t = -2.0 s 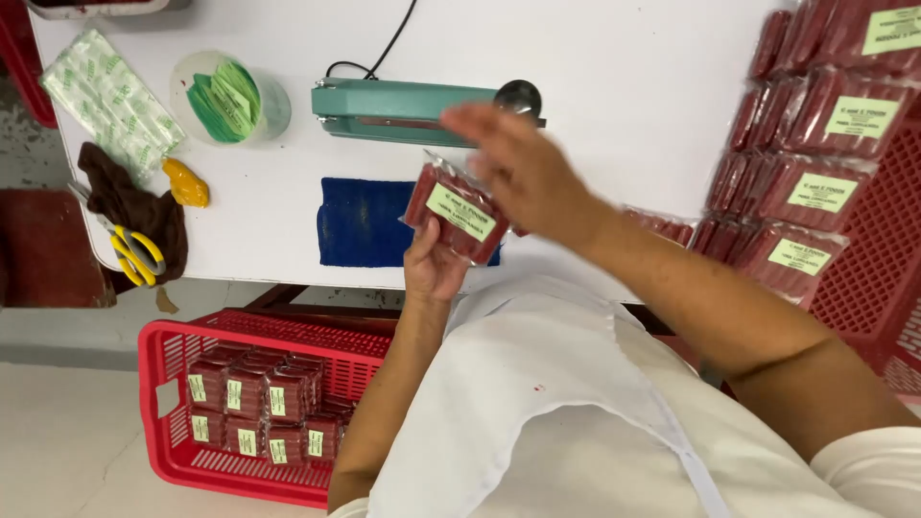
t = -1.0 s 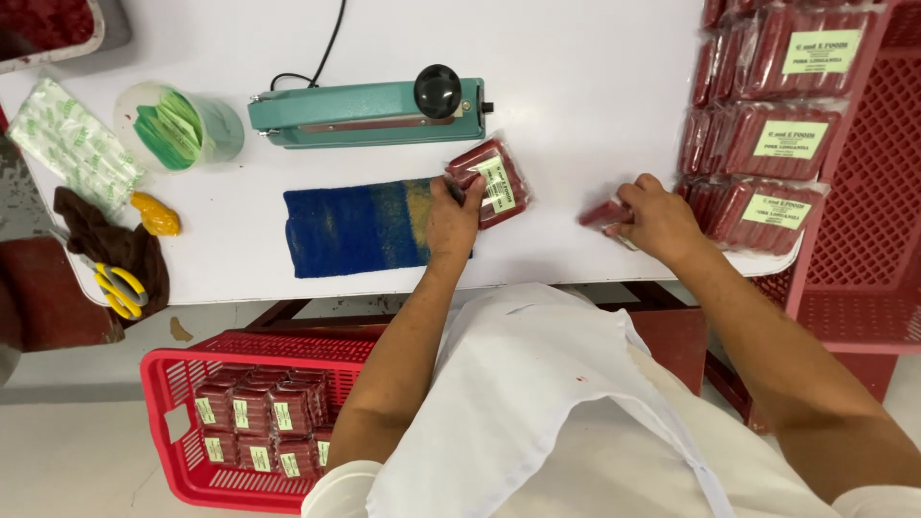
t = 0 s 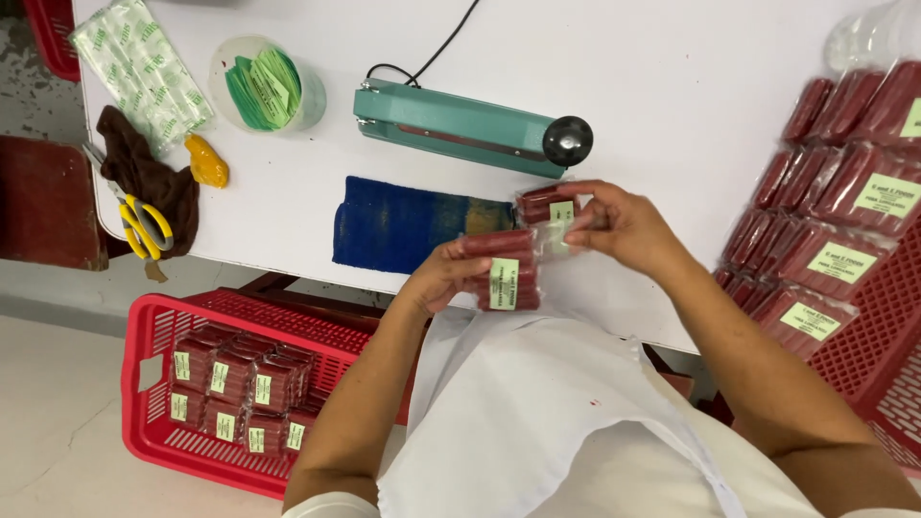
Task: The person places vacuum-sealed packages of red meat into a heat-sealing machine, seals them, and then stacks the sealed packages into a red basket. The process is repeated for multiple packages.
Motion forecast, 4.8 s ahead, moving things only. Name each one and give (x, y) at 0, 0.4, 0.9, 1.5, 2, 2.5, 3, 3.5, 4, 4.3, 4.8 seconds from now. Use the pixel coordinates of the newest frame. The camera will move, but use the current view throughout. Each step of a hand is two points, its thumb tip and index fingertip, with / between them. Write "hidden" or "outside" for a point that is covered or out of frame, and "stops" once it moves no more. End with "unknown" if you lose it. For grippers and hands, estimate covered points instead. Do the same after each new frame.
red sausage package with green label: (501, 269) (465, 160) (460, 160) (461, 156) (460, 161) (483, 227) (537, 249) (555, 212) (563, 215) (551, 216) (551, 216)
red sausage package with green label: (800, 325) (800, 325) (800, 325) (800, 325) (800, 325) (800, 325) (800, 325) (802, 315) (784, 325) (719, 311) (529, 279)
left hand: (493, 263)/(495, 244) (443, 173)/(444, 156) (437, 165)/(439, 157) (435, 162)/(439, 152) (434, 166)/(440, 151) (468, 230)/(469, 196) (543, 231)/(535, 215) (564, 205)/(525, 195) (567, 252)/(565, 219) (649, 328)/(653, 285) (518, 264)/(541, 236)
right hand: (564, 242)/(563, 194) (545, 79)/(555, 25) (557, 116)/(520, 67) (550, 116)/(517, 67) (551, 110)/(517, 66) (530, 156)/(508, 101) (585, 328)/(590, 271) (778, 336)/(874, 304) (777, 347)/(830, 325) (723, 334)/(767, 331) (559, 274)/(569, 261)

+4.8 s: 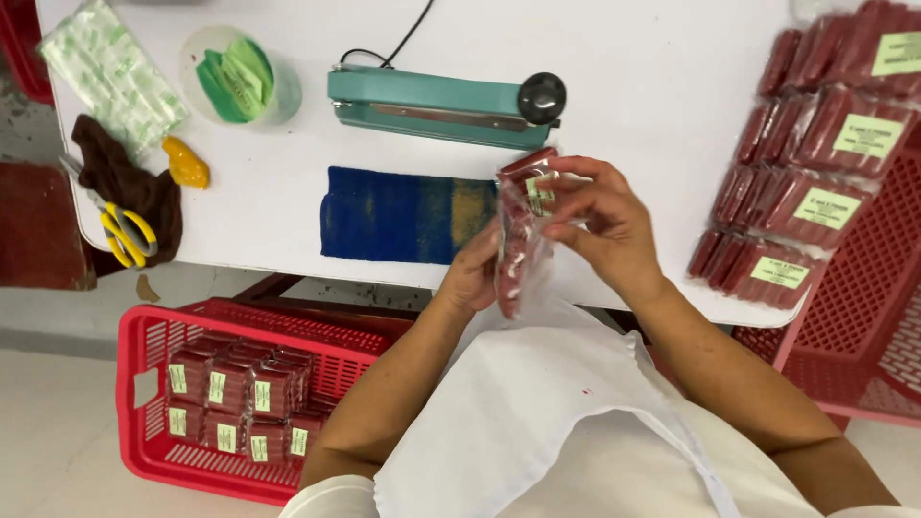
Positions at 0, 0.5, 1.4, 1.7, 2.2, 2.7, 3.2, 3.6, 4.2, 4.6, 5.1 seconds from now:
red sausage package with green label: (518, 248) (494, 209) (436, 138) (436, 137) (436, 136) (440, 142) (509, 232) (549, 183) (535, 180) stops
red sausage package with green label: (770, 275) (770, 275) (770, 275) (770, 275) (770, 275) (770, 275) (770, 275) (770, 275) (788, 283) (584, 221) (477, 193)
left hand: (505, 231)/(526, 202) (480, 195)/(480, 184) (407, 140)/(418, 130) (405, 139)/(416, 128) (404, 140)/(415, 127) (428, 153)/(421, 136) (490, 211)/(495, 193) (546, 171)/(529, 163) (605, 245)/(600, 212) (568, 218)/(583, 177) (463, 180)/(464, 172)
right hand: (544, 230)/(553, 217) (564, 136)/(566, 89) (536, 84)/(496, 35) (534, 87)/(494, 36) (535, 90)/(494, 35) (503, 62)/(504, 13) (522, 264)/(539, 190) (771, 279)/(841, 255) (794, 283)/(839, 265) (660, 252)/(667, 195) (601, 93)/(623, 45)

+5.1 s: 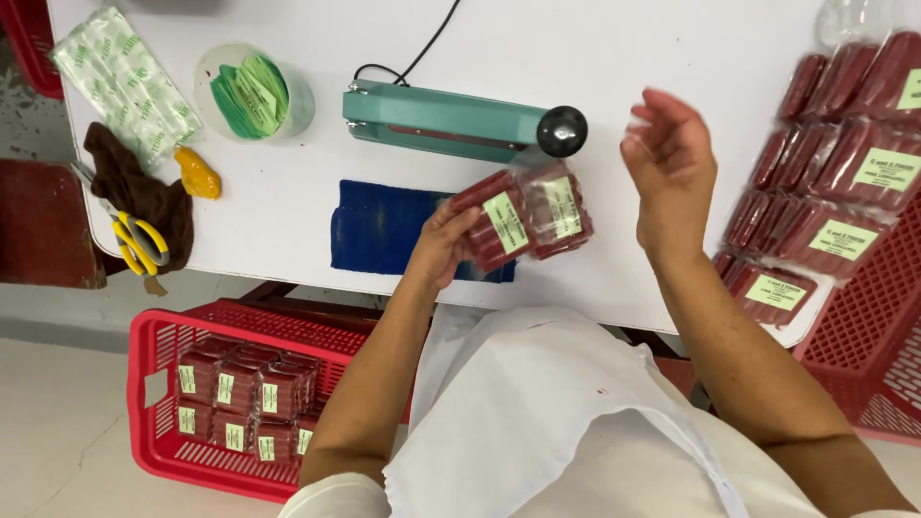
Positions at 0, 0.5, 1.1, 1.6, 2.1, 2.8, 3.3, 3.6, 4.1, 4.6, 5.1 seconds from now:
red sausage package with green label: hidden hidden hidden hidden hidden hidden hidden hidden hidden (302, 411) (282, 420)
red sausage package with green label: hidden hidden hidden hidden hidden hidden hidden hidden hidden (330, 391) (309, 413)
red sausage package with green label: (555, 209) (555, 209) (555, 209) (555, 209) (555, 209) (555, 209) hidden hidden hidden (311, 422) (298, 437)
red sausage package with green label: (492, 222) (449, 163) (449, 156) (449, 151) (451, 156) (497, 262) (569, 208) (550, 245) (471, 355) outside (239, 497)
red sausage package with green label: hidden hidden hidden hidden hidden hidden hidden hidden hidden (299, 399) (274, 409)
left hand: (480, 211)/(479, 200) (417, 172)/(435, 153) (419, 167)/(438, 150) (420, 167)/(436, 152) (423, 172)/(435, 153) (447, 252)/(454, 226) (546, 201)/(512, 209) (557, 221)/(543, 201) (525, 290)/(500, 223) (267, 464)/(265, 422) (298, 463)/(298, 441)
right hand: (626, 141)/(651, 97) (529, 96)/(514, 53) (549, 110)/(517, 61) (547, 113)/(516, 66) (548, 109)/(516, 68) (491, 291)/(502, 225) (602, 171)/(610, 167) (545, 209)/(542, 193) (510, 308)/(517, 260) (332, 393)/(291, 362) (276, 414)/(271, 400)

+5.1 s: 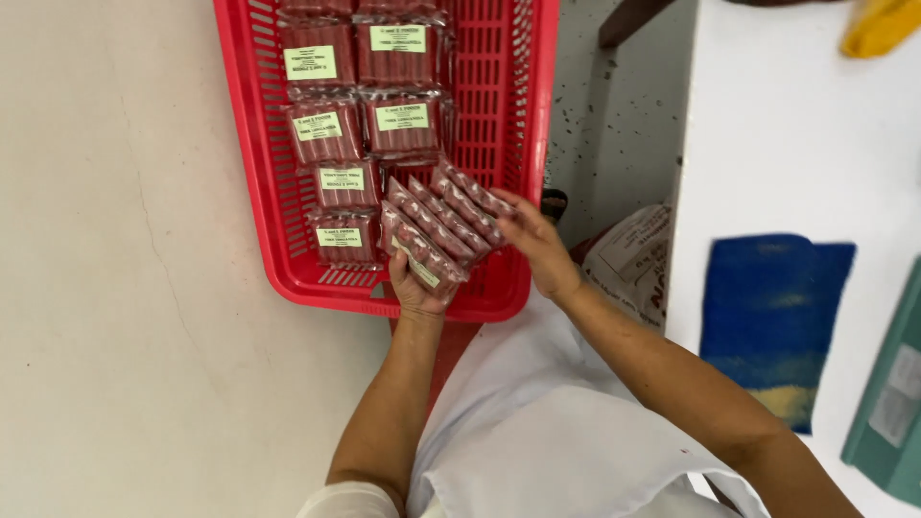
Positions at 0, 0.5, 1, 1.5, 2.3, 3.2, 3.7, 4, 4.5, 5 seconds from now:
red sausage package with green label: (420, 255) (404, 198) (407, 177) (403, 167) hidden hidden (426, 172) stops
left hand: (395, 244)/(419, 227) (394, 191)/(402, 184) (392, 160)/(404, 160) (378, 140)/(399, 146) (678, 330)/(678, 311) outside outside outside/(910, 500) outside outside
right hand: (497, 218)/(494, 187) (441, 191)/(458, 162) (415, 170)/(451, 154) (436, 216)/(454, 167) outside outside outside outside outside outside

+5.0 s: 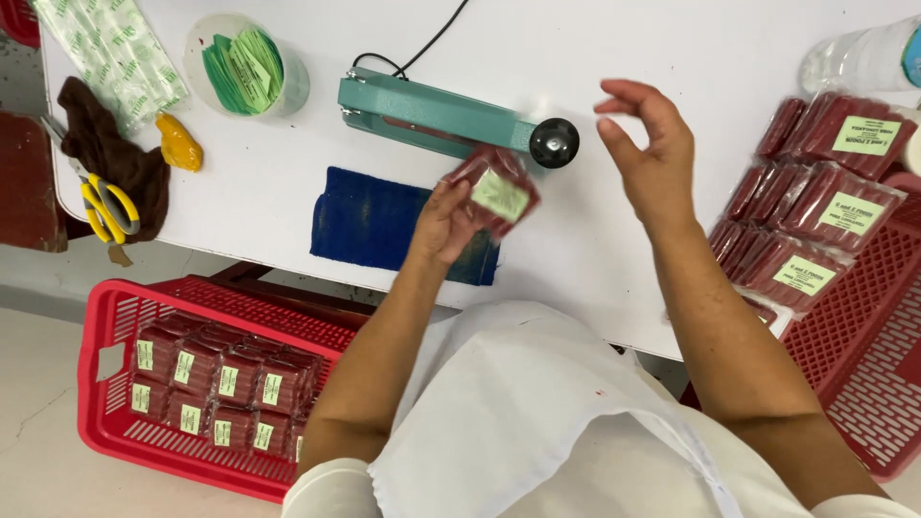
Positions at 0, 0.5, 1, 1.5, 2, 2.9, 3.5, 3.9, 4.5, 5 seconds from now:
red sausage package with green label: (494, 191) (446, 159) (444, 160) (444, 158) (443, 162) (525, 236) (538, 223) (554, 216) (537, 221) (537, 221)
red sausage package with green label: (856, 135) (856, 135) (856, 135) (856, 135) (856, 135) (856, 135) (843, 132) (855, 144) (556, 273) (508, 222)
left hand: (470, 188)/(476, 169) (412, 171)/(417, 151) (415, 164)/(417, 148) (416, 162)/(425, 146) (414, 165)/(424, 148) (519, 232)/(521, 199) (542, 241)/(520, 197) (583, 253)/(597, 227) (559, 242)/(585, 222) (495, 211)/(504, 196)
right hand: (602, 121)/(607, 88) (550, 121)/(520, 69) (548, 119)/(517, 73) (540, 121)/(510, 93) (537, 119)/(508, 95) (562, 235)/(567, 191) (908, 159)/outside (907, 152)/outside (606, 248)/(614, 240) (639, 123)/(648, 90)

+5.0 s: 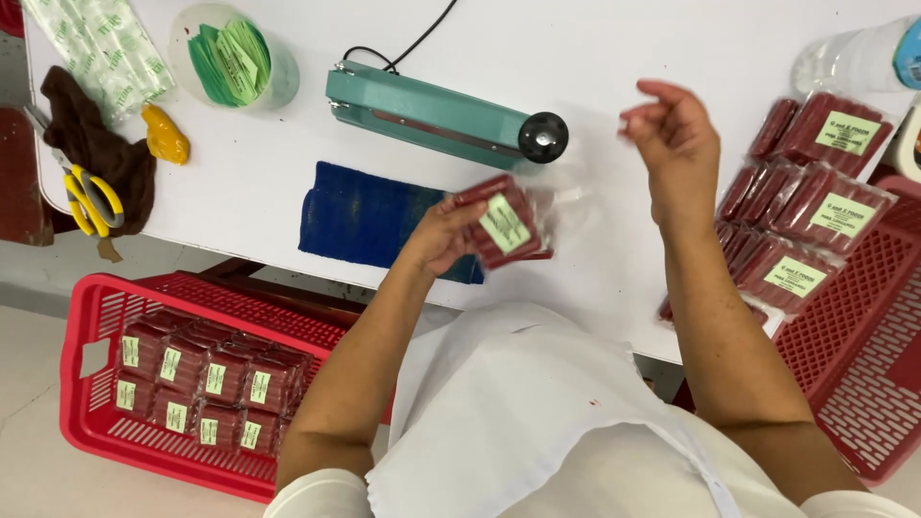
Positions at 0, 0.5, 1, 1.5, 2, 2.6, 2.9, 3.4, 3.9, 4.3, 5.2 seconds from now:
red sausage package with green label: (501, 222) (439, 160) (435, 160) (432, 158) (431, 159) (488, 237) (526, 224) stops
red sausage package with green label: (839, 134) (839, 134) (839, 134) (839, 134) (839, 134) (839, 134) (839, 134) (843, 135) (643, 233) (493, 256) (435, 161)
left hand: (487, 209)/(496, 195) (410, 159)/(420, 150) (407, 150)/(419, 139) (406, 151)/(420, 142) (423, 163)/(421, 156) (482, 229)/(485, 205) (534, 217)/(525, 200) (538, 199)/(514, 209) (651, 234)/(648, 188) (483, 244)/(483, 223) (409, 166)/(411, 149)
right hand: (632, 120)/(642, 87) (536, 105)/(506, 57) (535, 120)/(507, 69) (533, 118)/(503, 70) (532, 121)/(499, 80) (521, 274)/(526, 212) (722, 242)/(703, 221) (865, 152)/(895, 94) (702, 280)/(728, 207) (570, 208)/(569, 194) (539, 108)/(516, 54)

